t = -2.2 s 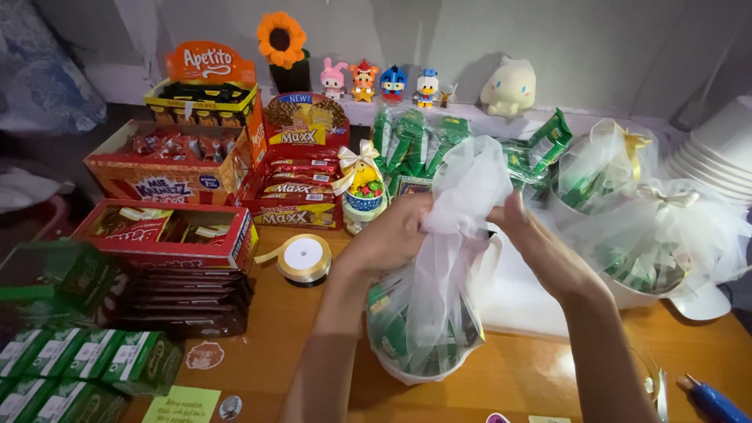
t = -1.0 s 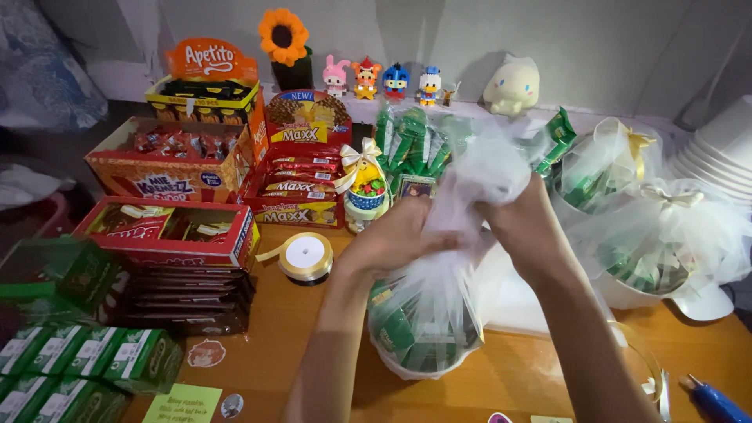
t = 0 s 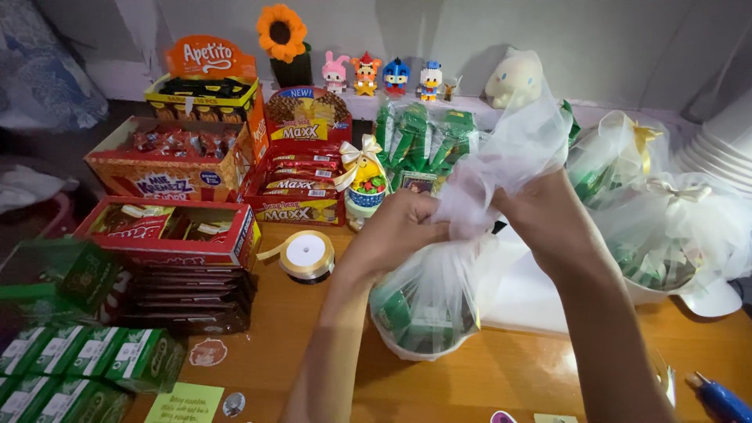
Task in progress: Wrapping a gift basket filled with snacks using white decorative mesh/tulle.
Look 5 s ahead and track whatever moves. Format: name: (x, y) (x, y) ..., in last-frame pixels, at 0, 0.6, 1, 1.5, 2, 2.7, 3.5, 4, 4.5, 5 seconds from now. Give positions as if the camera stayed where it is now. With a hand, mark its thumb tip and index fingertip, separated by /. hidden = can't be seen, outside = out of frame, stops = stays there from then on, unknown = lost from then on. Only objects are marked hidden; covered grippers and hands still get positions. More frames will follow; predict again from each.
white tulle wrap: (464, 223) (444, 234) (449, 244) (447, 245) (447, 245) (442, 246) (445, 241) (447, 242) (451, 236) (445, 255)
left hand: (466, 237)/(458, 240) (458, 226)/(462, 223) (464, 227)/(464, 213) (469, 231)/(469, 236) (464, 226)/(461, 199) (459, 227)/(465, 228) (461, 226)/(460, 229) (461, 226)/(463, 218) (457, 228)/(464, 219) (452, 229)/(462, 226)
right hand: (476, 183)/(475, 161) (494, 182)/(489, 176) (446, 284)/(503, 241) (478, 170)/(488, 188) (514, 240)/(519, 226) (454, 252)/(485, 217) (500, 186)/(512, 206) (520, 217)/(510, 183) (557, 192)/(539, 204) (452, 244)/(441, 212)

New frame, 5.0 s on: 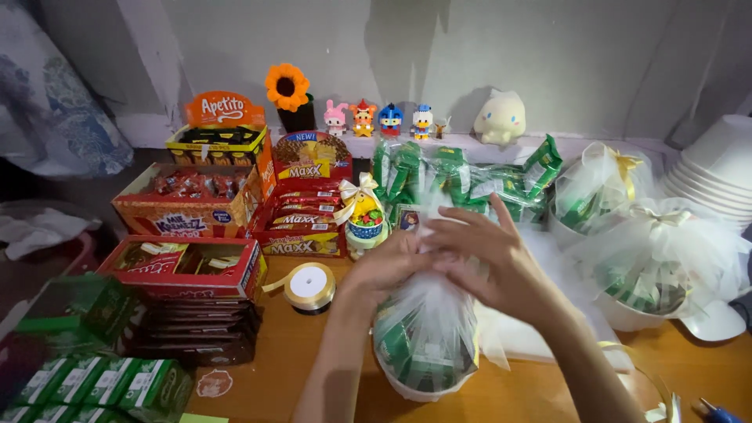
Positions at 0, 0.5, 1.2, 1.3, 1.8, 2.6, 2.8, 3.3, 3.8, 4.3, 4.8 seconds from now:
white tulle wrap: (437, 282) (443, 270) (449, 268) (450, 269) (448, 268) (445, 269) (446, 271) (447, 268) (448, 268) (448, 270) (439, 276)
left hand: (445, 258)/(455, 256) (451, 249)/(458, 250) (451, 250)/(459, 247) (450, 251)/(457, 252) (452, 246)/(460, 246) (454, 252)/(460, 250) (458, 253)/(462, 256) (462, 250)/(464, 253) (460, 248)/(462, 254) (451, 249)/(463, 248) (451, 225)/(452, 258)
right hand: (440, 271)/(429, 243) (445, 218)/(449, 225) (503, 262)/(511, 250) (524, 251)/(520, 246) (488, 270)/(528, 245) (507, 259)/(484, 305) (493, 260)/(476, 279) (515, 259)/(505, 260) (487, 285)/(477, 295) (480, 251)/(475, 269) (481, 225)/(466, 243)

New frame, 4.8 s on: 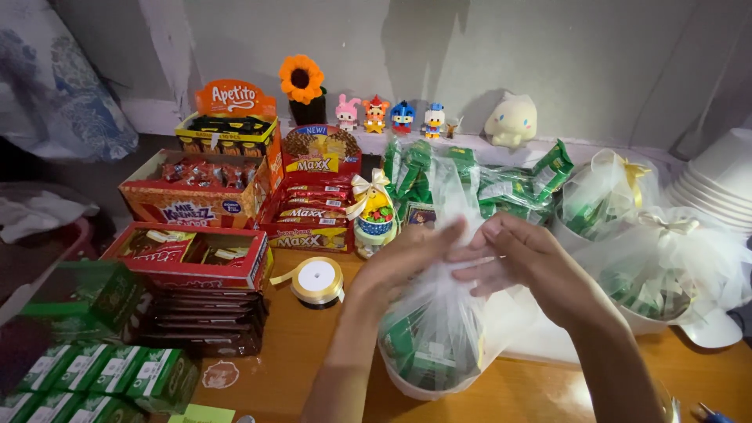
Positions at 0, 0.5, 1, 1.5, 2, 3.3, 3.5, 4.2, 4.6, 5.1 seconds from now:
white tulle wrap: (447, 275) (449, 277) (457, 277) (457, 275) (459, 271) (464, 270) (460, 271) (455, 271) stops
left hand: (461, 225)/(458, 258) (474, 264)/(471, 263) (479, 260)/(478, 258) (471, 254)/(474, 254) (469, 254)/(473, 257) (468, 257)/(471, 258) (467, 261)/(472, 264) (455, 254)/(459, 254) (456, 255)/(457, 260) (459, 255)/(464, 258)
right hand: (493, 226)/(476, 244) (488, 225)/(484, 243) (480, 221)/(490, 229) (537, 204)/(538, 212) (559, 252)/(552, 248) (567, 235)/(563, 238) (516, 219)/(527, 189) (528, 255)/(519, 244) (552, 231)/(547, 235) (502, 263)/(490, 245)

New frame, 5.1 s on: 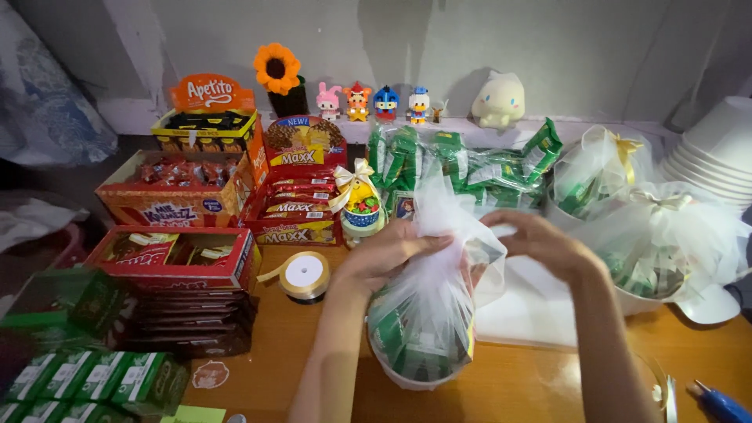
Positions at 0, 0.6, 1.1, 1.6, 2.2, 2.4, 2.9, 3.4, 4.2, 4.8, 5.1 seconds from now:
left hand: (448, 241)/(455, 243) (447, 232)/(456, 234) (450, 231)/(454, 234) (450, 232)/(452, 242) (449, 233)/(455, 238) (449, 234)/(453, 234) (449, 232)/(455, 239) (449, 232)/(452, 242) (452, 252)/(445, 264) (453, 231)/(451, 248) (451, 231)/(454, 243)
right hand: (496, 247)/(482, 228) (423, 206)/(432, 204) (506, 219)/(474, 219) (522, 226)/(512, 235) (518, 205)/(520, 212) (514, 201)/(519, 201) (497, 227)/(499, 202) (513, 234)/(548, 239) (449, 191)/(481, 204) (512, 176)/(519, 168) (506, 239)/(525, 243)

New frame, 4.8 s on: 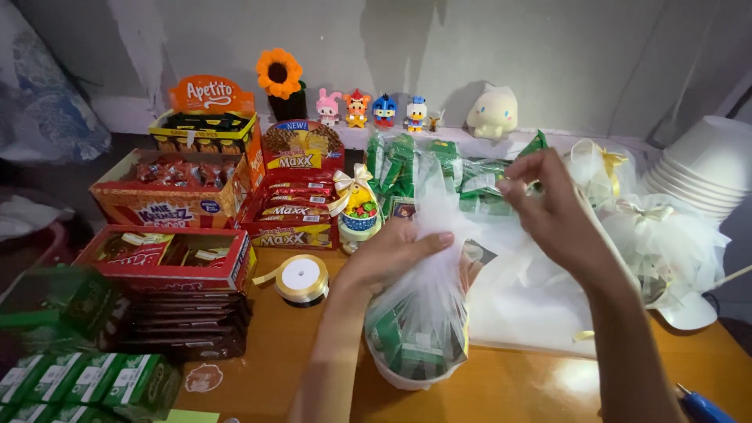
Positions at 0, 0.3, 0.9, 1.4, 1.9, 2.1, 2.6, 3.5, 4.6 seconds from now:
white tulle wrap: (442, 258) (442, 258) (438, 259) (444, 270) (446, 273) (445, 271) (444, 271) (447, 275) (451, 262)
left hand: (448, 239)/(445, 256) (446, 239)/(449, 251) (444, 235)/(451, 241) (465, 252)/(477, 239) (452, 256)/(465, 258) (448, 245)/(459, 250) (463, 262)/(461, 242) (463, 265)/(470, 262) (464, 248)/(455, 263)
right hand: (506, 188)/(512, 180) (498, 248)/(516, 253) (515, 208)/(501, 256) (486, 204)/(478, 232) (479, 212)/(473, 238) (476, 208)/(471, 231) (477, 201)/(468, 223) (437, 258)/(453, 196) (462, 218)/(473, 224)

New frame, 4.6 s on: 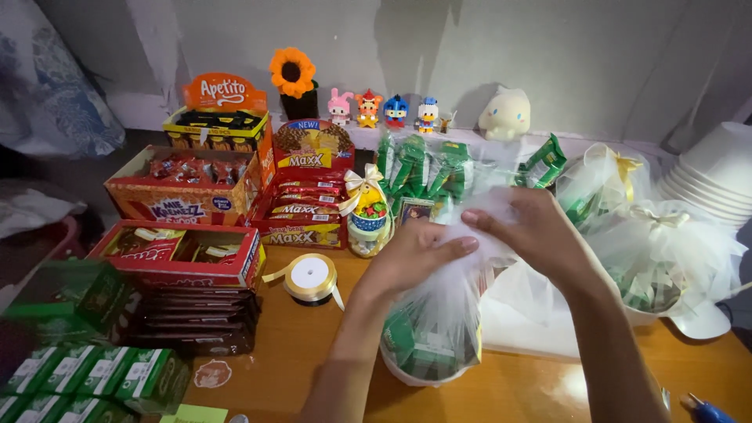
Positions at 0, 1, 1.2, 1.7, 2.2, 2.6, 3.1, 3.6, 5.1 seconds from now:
left hand: (472, 247)/(462, 262) (465, 233)/(460, 252) (461, 235)/(459, 253) (461, 232)/(463, 248) (467, 234)/(464, 252) (461, 247)/(461, 258) (470, 257)/(467, 268) (477, 251)/(473, 275) (472, 237)/(476, 256)
right hand: (469, 217)/(481, 223) (594, 224)/(584, 233) (616, 188)/(592, 197) (518, 250)/(555, 253) (529, 202)/(513, 244) (506, 201)/(482, 215) (501, 202)/(475, 219) (497, 201)/(473, 218) (490, 275)/(535, 282)

